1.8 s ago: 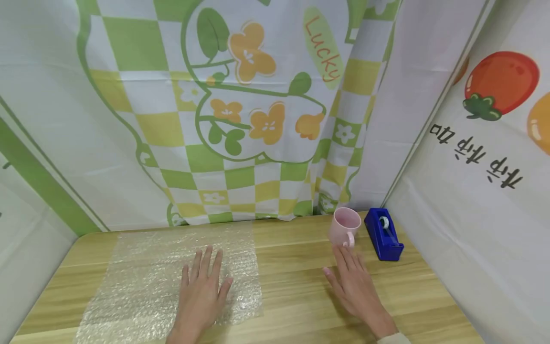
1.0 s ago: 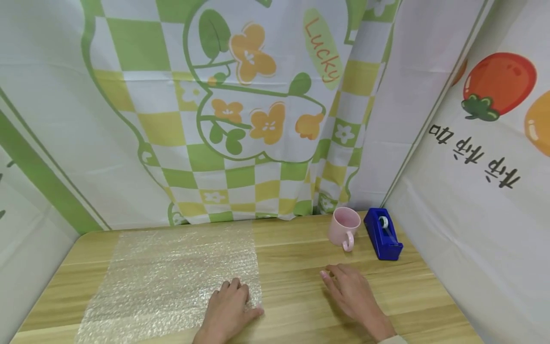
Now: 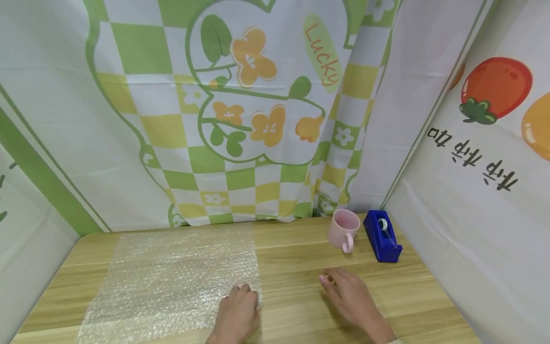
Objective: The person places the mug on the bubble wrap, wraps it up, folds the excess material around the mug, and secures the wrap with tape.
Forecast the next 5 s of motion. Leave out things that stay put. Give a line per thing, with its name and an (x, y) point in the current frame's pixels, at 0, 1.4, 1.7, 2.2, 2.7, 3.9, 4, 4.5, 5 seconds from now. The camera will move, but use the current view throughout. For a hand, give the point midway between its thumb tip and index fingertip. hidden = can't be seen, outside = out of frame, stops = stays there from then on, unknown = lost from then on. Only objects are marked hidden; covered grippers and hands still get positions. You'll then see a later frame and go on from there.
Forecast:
clear bubble wrap sheet: (178, 280) (218, 284) (217, 284) (217, 284) (217, 284) (221, 283) (224, 282) (244, 281) (263, 279)
left hand: (247, 306) (283, 321) (277, 315) (261, 304) (255, 299) (250, 295) (248, 295) (239, 294) (236, 293)
right hand: (313, 274) (305, 284) (303, 285) (290, 296) (284, 301) (285, 300) (288, 297) (309, 287) (325, 285)

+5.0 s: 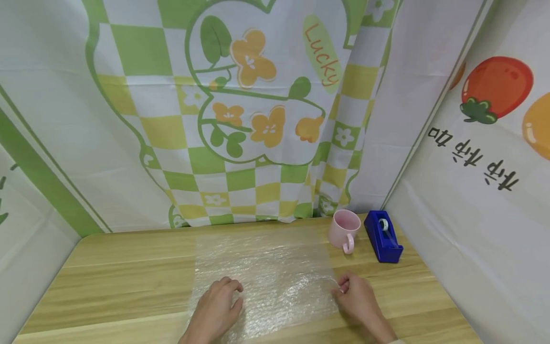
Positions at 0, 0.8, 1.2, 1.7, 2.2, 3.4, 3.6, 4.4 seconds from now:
right hand: (326, 285) (336, 282) (341, 262) (341, 244) (337, 241) (337, 238) stops

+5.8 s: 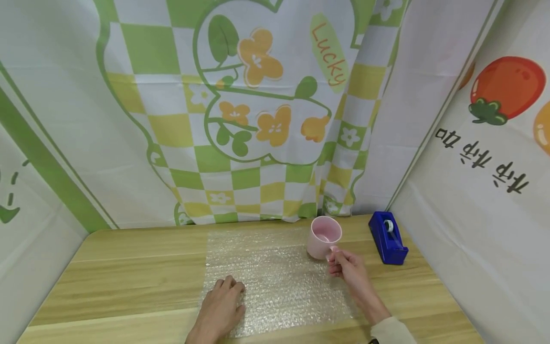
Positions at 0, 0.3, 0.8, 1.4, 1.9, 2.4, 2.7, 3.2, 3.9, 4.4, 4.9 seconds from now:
pink mug: (324, 238) (314, 243) (301, 250) (286, 254) (276, 257) (274, 260) stops
right hand: (321, 251) (312, 256) (301, 264) (286, 269) (275, 272) (272, 277) (272, 278) (271, 278) (273, 280) (293, 285) (311, 298)

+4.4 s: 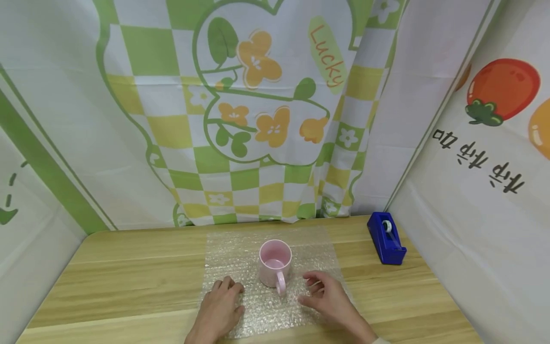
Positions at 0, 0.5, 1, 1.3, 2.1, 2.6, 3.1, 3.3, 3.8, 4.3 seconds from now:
clear bubble wrap sheet: (274, 281) (274, 281) (274, 281) (274, 281) (273, 280) (268, 276) (256, 275) (254, 276) stops
right hand: (293, 285) (311, 298) (317, 308) (316, 304) (328, 283) (320, 267) (298, 251) (289, 247) (268, 247) (257, 250)

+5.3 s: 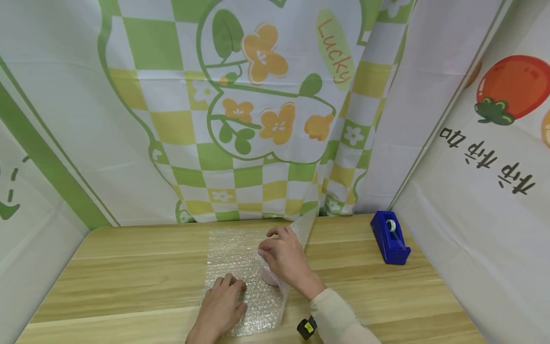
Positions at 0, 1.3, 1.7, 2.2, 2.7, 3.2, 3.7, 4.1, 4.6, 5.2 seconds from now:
left hand: (240, 294) (241, 295) (241, 295) (241, 295) (241, 295) (241, 293) (237, 287) (218, 267) (208, 257) (214, 242)

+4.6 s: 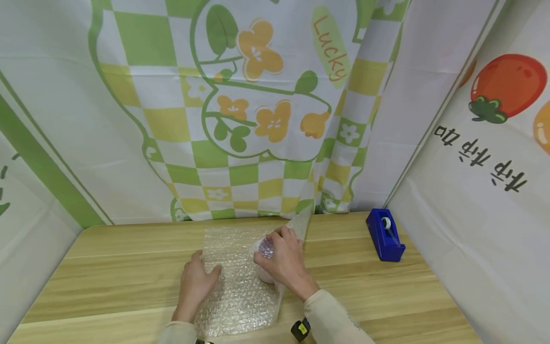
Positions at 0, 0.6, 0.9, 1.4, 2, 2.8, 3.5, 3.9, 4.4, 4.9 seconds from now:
clear bubble wrap sheet: (248, 273) (248, 271) (248, 271) (248, 270) (252, 270) (256, 274) (269, 275) (274, 271) (276, 268) (278, 267)
left hand: (203, 255) (209, 241) (213, 244) (217, 242) (231, 247) (241, 251) (257, 260) (261, 260) (265, 258) (264, 244)
right hand: (255, 244) (254, 245) (253, 244) (254, 242) (253, 243) (254, 243) (274, 232) (277, 239) (284, 248) (286, 253)

